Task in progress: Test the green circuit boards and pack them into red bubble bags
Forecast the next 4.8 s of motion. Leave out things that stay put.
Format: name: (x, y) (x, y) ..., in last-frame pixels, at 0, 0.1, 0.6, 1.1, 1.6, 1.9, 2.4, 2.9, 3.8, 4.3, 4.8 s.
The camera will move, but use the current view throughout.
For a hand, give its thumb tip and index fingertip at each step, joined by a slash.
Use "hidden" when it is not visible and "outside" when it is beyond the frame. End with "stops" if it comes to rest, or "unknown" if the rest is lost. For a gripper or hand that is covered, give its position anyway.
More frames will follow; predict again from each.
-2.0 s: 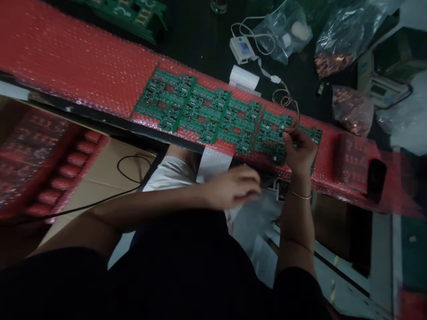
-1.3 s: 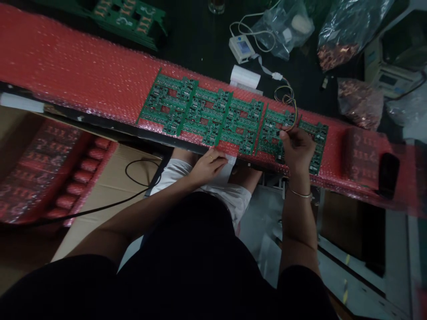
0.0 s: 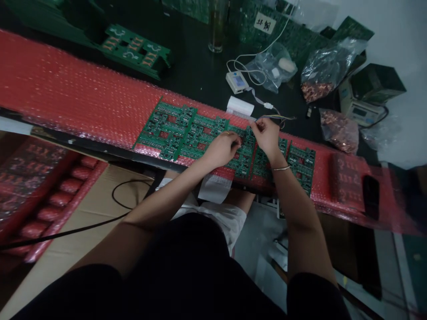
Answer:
test probe cable with connector: (279, 117) (279, 118) (279, 117) (279, 119) (281, 120) (278, 141) (276, 144) (276, 143) (279, 143) (285, 147) (278, 145)
left hand: (235, 146)/(240, 148) (235, 146)/(240, 149) (241, 137)/(245, 140) (246, 135)/(246, 138) (241, 144)/(246, 144) (238, 142)/(251, 137) (216, 161)/(226, 155) (224, 188)/(228, 186) (226, 186)/(228, 188) (235, 169)/(237, 170) (235, 169)/(235, 170)
right hand: (251, 122)/(255, 128) (250, 122)/(254, 129) (249, 122)/(253, 128) (251, 123)/(252, 127) (253, 121)/(256, 129) (247, 151)/(251, 157) (241, 156)/(247, 161) (241, 156)/(246, 161) (242, 155)/(247, 160) (257, 164)/(257, 167) (244, 179)/(242, 174)

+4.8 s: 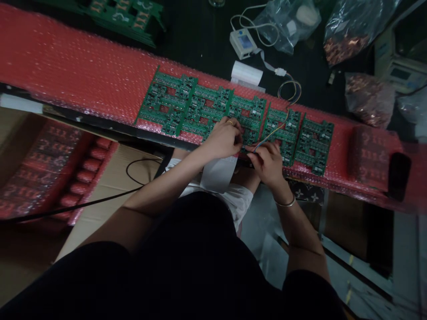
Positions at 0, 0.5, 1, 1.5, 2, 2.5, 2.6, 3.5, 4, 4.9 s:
test probe cable with connector: (288, 114) (291, 116) (261, 94) (251, 95) (249, 93) (253, 94) (253, 93) (255, 91) (292, 95) (285, 101)
left hand: (239, 144)/(239, 146) (231, 125)/(231, 127) (229, 106)/(233, 108) (228, 106)/(233, 108) (231, 109)/(235, 110) (233, 112)/(237, 113) (232, 112)/(236, 113) (234, 123)/(237, 119) (236, 172)/(243, 155) (212, 145)/(216, 130)
right hand: (248, 154)/(247, 149) (255, 147)/(253, 148) (239, 122)/(236, 121) (237, 124)/(234, 122) (236, 123)/(236, 122) (237, 122)/(239, 124) (237, 122)/(239, 124) (238, 120)/(239, 121) (277, 124)/(275, 127) (271, 133)/(273, 134)

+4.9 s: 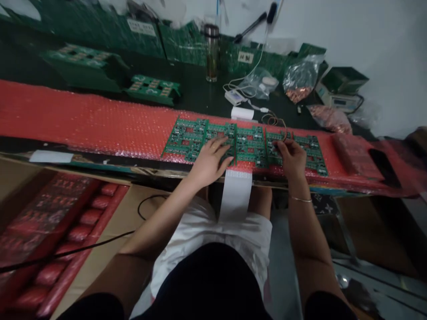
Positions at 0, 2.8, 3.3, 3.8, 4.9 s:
test probe cable with connector: (279, 122) hidden hidden (244, 120) (244, 120)
long red bubble wrap sheet: (155, 132) (155, 132) (155, 132) (151, 132) (165, 123)
left hand: (233, 161)/(232, 151) (220, 186)/(217, 193) (159, 159)/(133, 155) (150, 147)/(123, 145) (164, 141)/(140, 134)

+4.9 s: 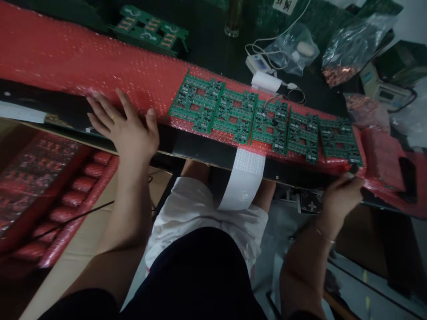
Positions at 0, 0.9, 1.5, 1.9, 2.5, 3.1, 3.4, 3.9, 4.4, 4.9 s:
long red bubble wrap sheet: (163, 85) (162, 94) stops
small utility knife: (348, 178) (259, 168) (266, 159) (266, 155) (252, 164) (247, 165) (246, 165) (245, 168) (244, 172) (242, 175)
left hand: (161, 112)/(128, 96) (231, 169)/(240, 160) (235, 170)/(242, 148) (238, 167)/(244, 146) (240, 169)/(243, 147) (240, 169)/(244, 148) (238, 171)/(245, 149) stops
right hand: (343, 177)/(343, 175) (258, 172)/(258, 163) (264, 165)/(265, 158) (264, 161)/(264, 157) (249, 164)/(250, 157) (244, 164)/(245, 155) (243, 164)/(244, 155) (242, 166)/(243, 158) (241, 172)/(242, 163) (240, 174)/(241, 165)

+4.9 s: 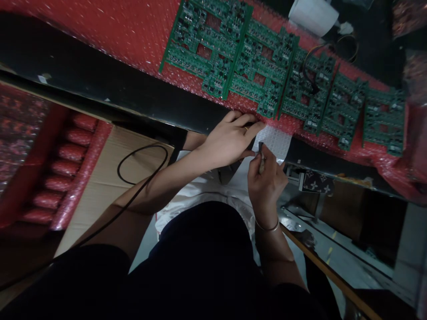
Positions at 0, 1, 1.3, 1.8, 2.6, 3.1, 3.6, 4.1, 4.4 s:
small utility knife: (262, 157) (274, 155) (271, 148) (269, 149) (264, 161) (283, 157) (278, 152) (277, 151) (275, 156)
left hand: (253, 149)/(268, 126) (253, 150)/(266, 125) (252, 149)/(266, 125) (252, 146)/(264, 125) (252, 149)/(267, 126) (256, 153)/(270, 128) (260, 155)/(272, 133) stops
right hand: (259, 157)/(262, 145) (269, 155)/(272, 146) (268, 146)/(269, 138) (267, 145)/(268, 137) (262, 159)/(262, 150) (279, 155)/(280, 148) (276, 149)/(275, 142) (275, 148)/(275, 143) (273, 153)/(273, 148)

